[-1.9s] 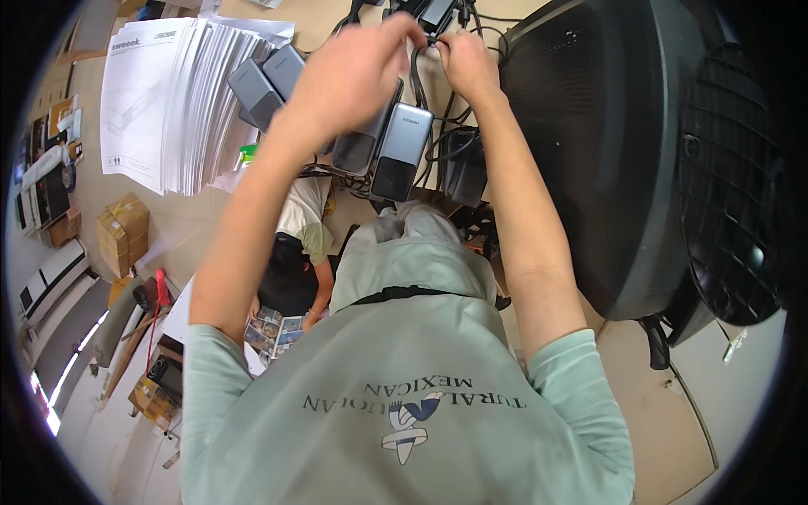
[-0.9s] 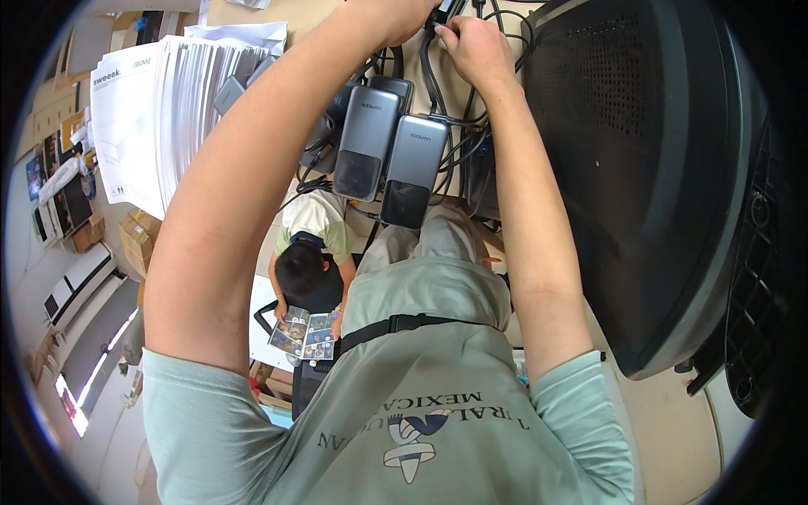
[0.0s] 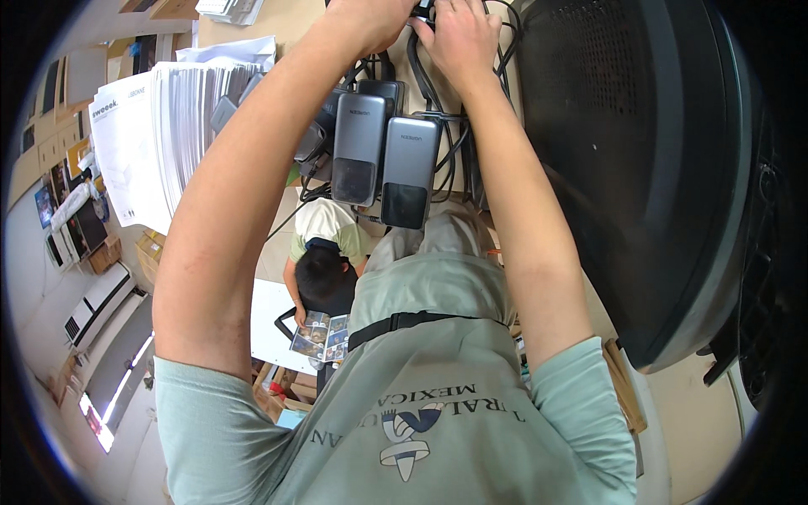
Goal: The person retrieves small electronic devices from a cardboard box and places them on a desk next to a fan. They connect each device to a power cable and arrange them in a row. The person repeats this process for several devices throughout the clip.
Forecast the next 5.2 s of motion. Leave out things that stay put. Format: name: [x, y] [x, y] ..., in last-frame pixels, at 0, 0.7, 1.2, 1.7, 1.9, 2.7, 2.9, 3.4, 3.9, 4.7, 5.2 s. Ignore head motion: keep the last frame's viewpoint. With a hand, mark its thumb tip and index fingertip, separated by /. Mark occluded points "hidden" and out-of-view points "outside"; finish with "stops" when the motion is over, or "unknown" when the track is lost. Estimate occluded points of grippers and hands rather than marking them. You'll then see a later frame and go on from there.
left hand: [396, 15]/outside [359, 3]/outside outside [401, 249]/[401, 229] [412, 259]/[412, 252] [487, 263]/[485, 256] [459, 266]/[457, 260] [503, 275]/[498, 270] [493, 268]/[488, 263] [480, 261]/[471, 256] [483, 263]/[477, 258]
right hand: [420, 22]/[439, 12] [466, 132]/[468, 122] [483, 362]/[480, 361] [510, 316]/[508, 311] [522, 310]/[521, 306] [530, 346]/[529, 341] [533, 346]/[529, 337] [538, 352]/[542, 345] [530, 351]/[523, 343] [554, 342]/[555, 335] [537, 352]/[538, 349]

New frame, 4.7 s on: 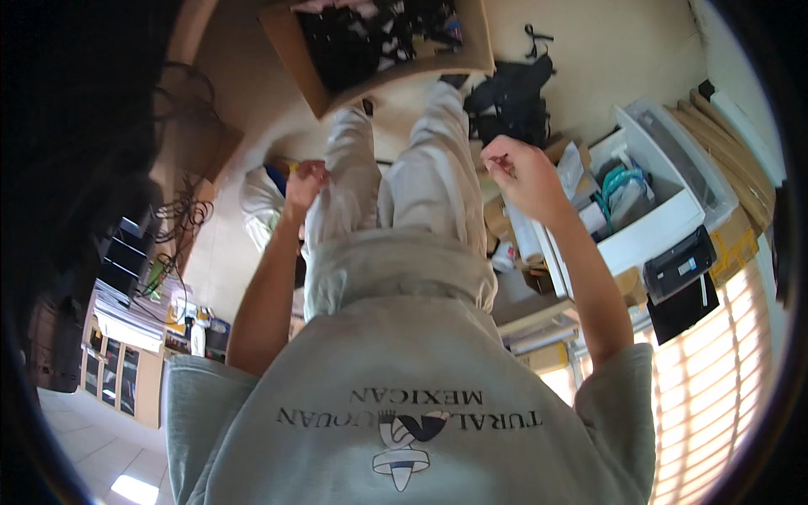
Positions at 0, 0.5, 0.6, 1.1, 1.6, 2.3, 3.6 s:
gray power bank with glossy screen: hidden hidden hidden hidden hidden [427, 11] [404, 51]
left hand: [321, 166]/[324, 163] [323, 163]/[325, 161] [324, 167]/[320, 165] [345, 158]/[334, 153] [335, 167]/[332, 160] [340, 166]/[337, 157] [351, 164]/[345, 160]
right hand: [490, 182]/[483, 168] [477, 213]/[474, 209] [486, 142]/[487, 139] [414, 19]/[416, 8] outside [425, 20]/[429, 5] [412, 16]/[366, 35]

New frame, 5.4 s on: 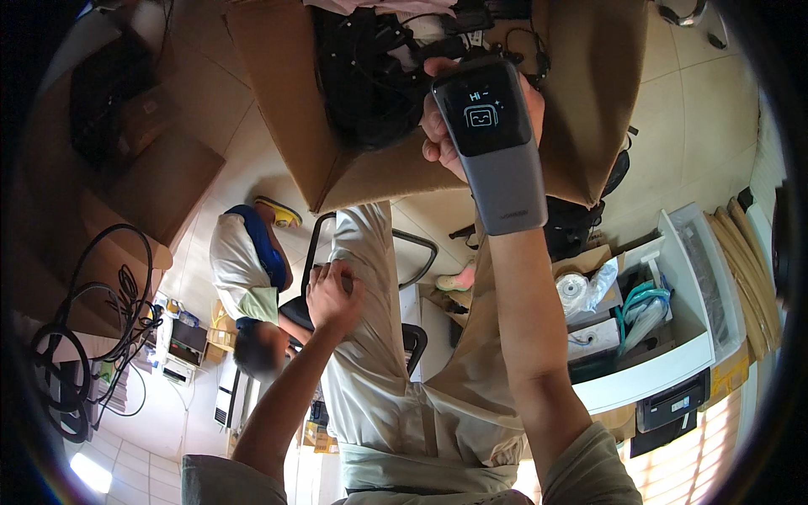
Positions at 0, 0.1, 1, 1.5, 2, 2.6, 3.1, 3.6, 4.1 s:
gray power bank with glossy screen: [491, 146] [494, 146] [477, 106] [526, 97] [522, 91] stops
black power bank with blue display and attached cable: [502, 8] [502, 8] [502, 8] [502, 8] [473, 13] [540, 41] [557, 149] [381, 271] [452, 424]
left hand: [353, 280]/[346, 275] [353, 281]/[346, 274] [355, 278]/[348, 273] [350, 280]/[343, 274] [331, 282]/[327, 271] [337, 279]/[332, 273] [356, 273]/[349, 269] [371, 255]/[368, 243] [426, 365]/[438, 353]
right hand: [516, 63]/[424, 62] [521, 67]/[428, 63] [501, 66]/[460, 72] [512, 95]/[516, 83] [494, 7]/outside [500, 58]/[530, 34] [491, 157]/[527, 121] [403, 286]/[402, 241] [480, 253]/[446, 246]

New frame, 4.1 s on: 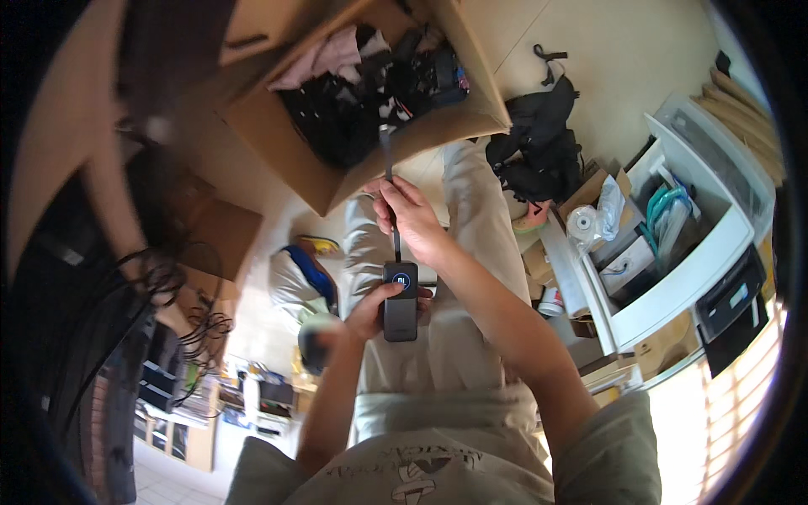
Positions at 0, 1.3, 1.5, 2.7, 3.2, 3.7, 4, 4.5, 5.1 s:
black power bank with blue display and attached cable: [400, 300] [159, 390] [162, 368] [129, 369] hidden hidden hidden hidden hidden
left hand: [398, 282]/[418, 281] [160, 387]/[163, 357] [161, 378]/[166, 336] [140, 347]/[149, 320] [154, 361]/[148, 335] [110, 405]/[106, 392] [99, 346]/[89, 332] [107, 318]/[92, 303] [107, 319]/[92, 307]
right hand: [384, 184]/[367, 188] [109, 374]/[120, 369] [116, 340]/[115, 320] [78, 317]/[84, 321] [104, 292]/[110, 294] [104, 297]/[110, 301] [105, 299]/[111, 302] stops

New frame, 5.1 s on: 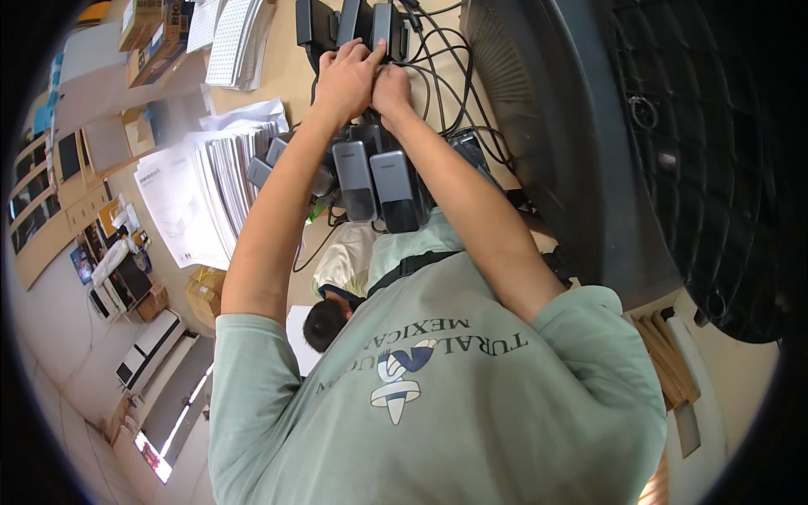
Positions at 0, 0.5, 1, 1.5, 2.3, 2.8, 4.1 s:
left hand: [370, 72]/[382, 44] [372, 77]/[382, 42] [362, 67]/[384, 38] [302, 244]/[291, 231] [436, 299]/[438, 294] [343, 336]/[335, 349] [380, 319]/[388, 329]
right hand: [380, 66]/[367, 77] [382, 66]/[370, 79] [409, 65]/[406, 64] [429, 182]/[421, 178] [359, 273]/[357, 265] [321, 235]/[325, 232] [286, 208]/[293, 205]

